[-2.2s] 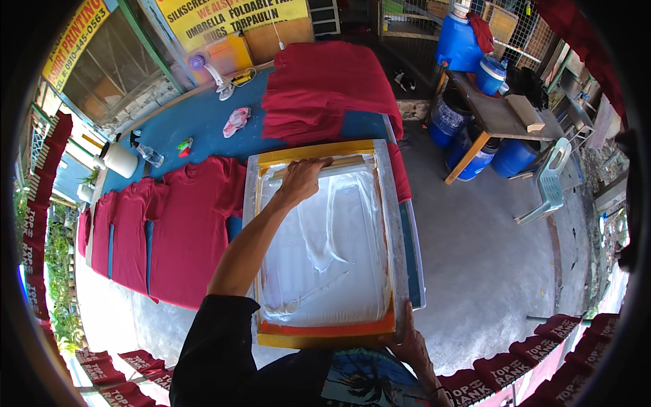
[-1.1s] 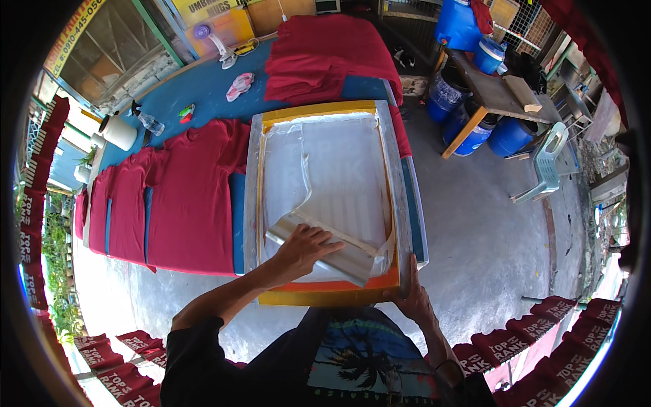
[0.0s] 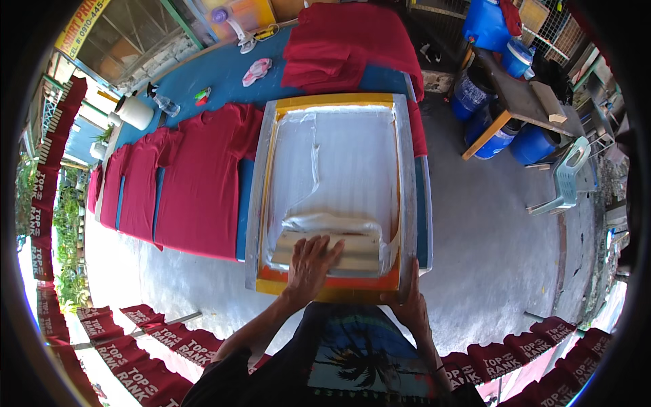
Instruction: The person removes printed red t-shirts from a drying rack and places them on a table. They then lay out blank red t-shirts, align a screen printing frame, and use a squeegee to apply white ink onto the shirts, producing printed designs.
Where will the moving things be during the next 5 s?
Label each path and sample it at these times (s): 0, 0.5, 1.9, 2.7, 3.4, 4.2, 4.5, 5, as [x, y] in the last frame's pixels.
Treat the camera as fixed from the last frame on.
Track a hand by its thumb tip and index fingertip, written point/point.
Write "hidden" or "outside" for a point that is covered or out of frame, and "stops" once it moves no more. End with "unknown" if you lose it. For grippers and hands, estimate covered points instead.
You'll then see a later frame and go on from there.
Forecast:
screen printing frame: [335, 190] [335, 191] [333, 191] [330, 193] [334, 189] [325, 184] [320, 169] [225, 211]
squeegee: [327, 251] [332, 141] [328, 255] [333, 261] [341, 263] [345, 264] [346, 259] [254, 286]
left hand: [323, 260]/[340, 240] [325, 141]/[343, 129] [320, 275]/[340, 250] [335, 291]/[342, 259] [258, 254]/[250, 255] [239, 246]/[242, 251] [239, 238]/[246, 242] [181, 271]/[195, 272]
right hand: [382, 297]/[418, 261] [382, 299]/[418, 265] [383, 294]/[418, 258] [384, 292]/[418, 254] [413, 267]/[424, 253] [449, 251]/[439, 247] [464, 256]/[461, 247] [345, 283]/[358, 263]

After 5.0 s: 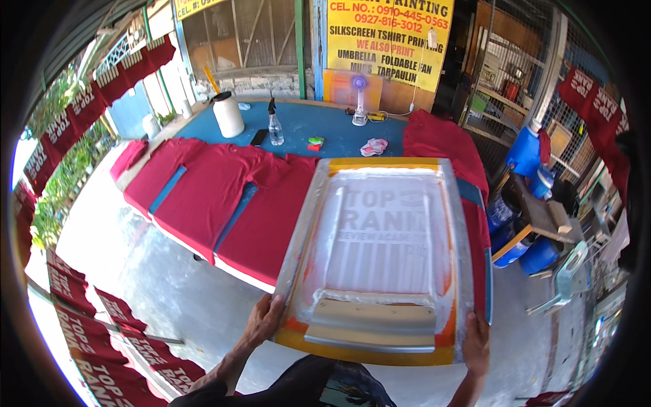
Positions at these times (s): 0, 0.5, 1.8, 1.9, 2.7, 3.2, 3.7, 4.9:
screen printing frame: [378, 249] [309, 250] [303, 223] stops
squeegee: [372, 326] [293, 311] [287, 279] [287, 279] [283, 278] [283, 278] [283, 278] [279, 281]
left hand: [279, 295]/[281, 303] [221, 281]/[228, 294] [232, 248]/[227, 254] [232, 246]/[227, 255] [234, 245]/[226, 253] [235, 246]/[229, 253] [256, 282]/[256, 254] [276, 289]/[296, 277]
right hand: [471, 313]/[469, 305] [382, 318]/[389, 302] [362, 293]/[364, 290] [362, 294]/[364, 291] [359, 293]/[364, 293] [353, 295]/[358, 294] [347, 301]/[359, 295] [313, 314]/[353, 293]

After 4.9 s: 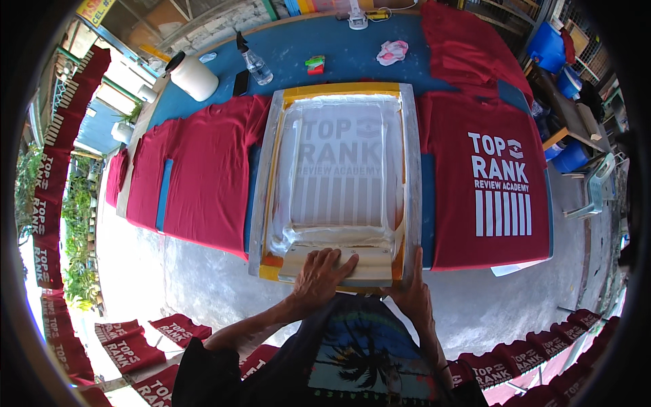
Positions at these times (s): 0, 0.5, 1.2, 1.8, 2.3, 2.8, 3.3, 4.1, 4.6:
squeegee: [337, 266] [338, 132] [326, 138] [324, 221] [341, 112] [333, 208] [334, 248] [340, 250] [356, 256]
left hand: [336, 275]/[356, 255] [332, 135]/[353, 121] [317, 142]/[334, 126] [317, 227]/[337, 202] [334, 117]/[356, 105] [326, 216]/[350, 198] [331, 265]/[349, 243] [333, 275]/[336, 242] [265, 243]/[261, 244]
right hand: [384, 287]/[423, 250] [382, 290]/[424, 256] [383, 288]/[424, 252] [384, 287]/[422, 251] [383, 289]/[423, 254] [383, 288]/[424, 251] [386, 284]/[425, 245] [395, 284]/[426, 246] [425, 254]/[440, 244]

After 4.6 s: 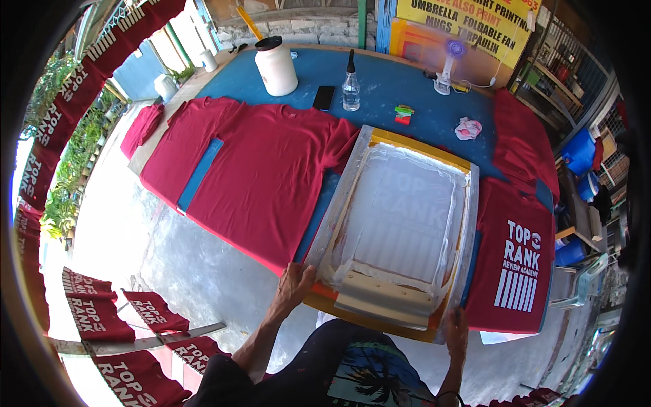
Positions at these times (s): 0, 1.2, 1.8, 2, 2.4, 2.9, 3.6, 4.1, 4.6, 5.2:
screen printing frame: [399, 226] [307, 214] [241, 211] [254, 193] [268, 178] stops
squeegee: [384, 301] [302, 294] [236, 270] [243, 252] [247, 239] [244, 235] [244, 235] [243, 235] [243, 216] [243, 246]
left hand: [311, 267]/[300, 266] [212, 258]/[220, 261] [173, 240]/[183, 249] [186, 219]/[193, 230] [200, 203]/[200, 213] [201, 206]/[199, 209] [203, 203]/[204, 211] [225, 251]/[236, 227] [229, 217]/[251, 211] [235, 253]/[253, 241]
right hand: [449, 312]/[459, 306] [409, 312]/[417, 310] [307, 282]/[305, 288] [313, 269]/[311, 273] [314, 260]/[318, 264] [310, 256]/[314, 265] [307, 259]/[316, 262] [271, 272]/[309, 255] [267, 269]/[308, 253] [265, 272]/[306, 254]

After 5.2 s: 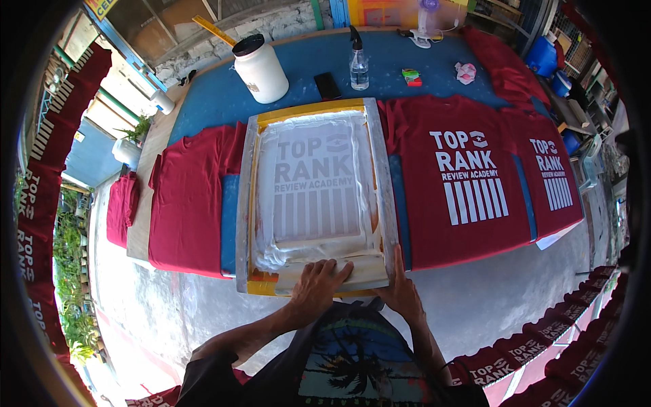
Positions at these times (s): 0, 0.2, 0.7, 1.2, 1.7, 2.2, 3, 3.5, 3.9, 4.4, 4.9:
squeegee: [332, 275] [337, 254] [319, 149] [299, 128] [296, 158] [310, 260] [314, 131] [313, 226] [315, 262] [317, 266] [324, 265]
left hand: [332, 287]/[349, 263] [334, 268]/[352, 242] [317, 151]/[330, 135] [292, 131]/[314, 119] [291, 162]/[307, 145] [306, 269]/[324, 245] [309, 134]/[327, 121] [308, 234]/[329, 216] [313, 275]/[329, 254] [320, 286]/[329, 259] [248, 261]/[237, 257]
right hand: [370, 287]/[401, 246] [370, 287]/[402, 250] [370, 290]/[402, 256] [371, 290]/[406, 256] [373, 286]/[405, 250] [374, 284]/[404, 248] [372, 289]/[406, 253] [373, 285]/[405, 248] [373, 283]/[403, 245] [376, 281]/[403, 239] [389, 266]/[408, 241]

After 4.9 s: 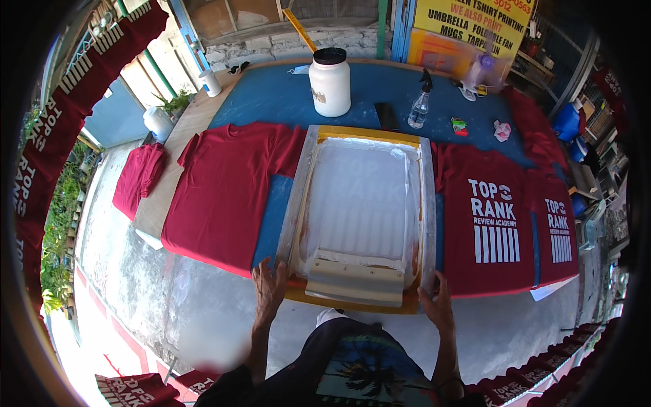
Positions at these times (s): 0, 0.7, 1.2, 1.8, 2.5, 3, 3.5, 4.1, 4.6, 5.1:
screen printing frame: [360, 212] [358, 208] [347, 199] [215, 238] [216, 197] [221, 191] [221, 191] [215, 190] stops
squeegee: [356, 282] [367, 279] [347, 284] [224, 300] [208, 252] [207, 243] [207, 243] [207, 243] [206, 240] [196, 234]
left hand: [283, 265]/[269, 258] [274, 247]/[274, 258] [259, 251]/[268, 256] [168, 282]/[178, 292] [168, 228]/[175, 237] [175, 225]/[177, 231] [177, 224]/[177, 233] [175, 231]/[172, 224] [197, 250]/[208, 235] [186, 239]/[203, 230]
right hand: [418, 291]/[437, 271] [461, 269]/[459, 273] [465, 287]/[461, 287] [298, 294]/[302, 298] [265, 256]/[269, 265] [269, 253]/[276, 258] [265, 250]/[275, 254] [256, 254]/[272, 254] [237, 266]/[263, 244] [238, 266]/[267, 246]

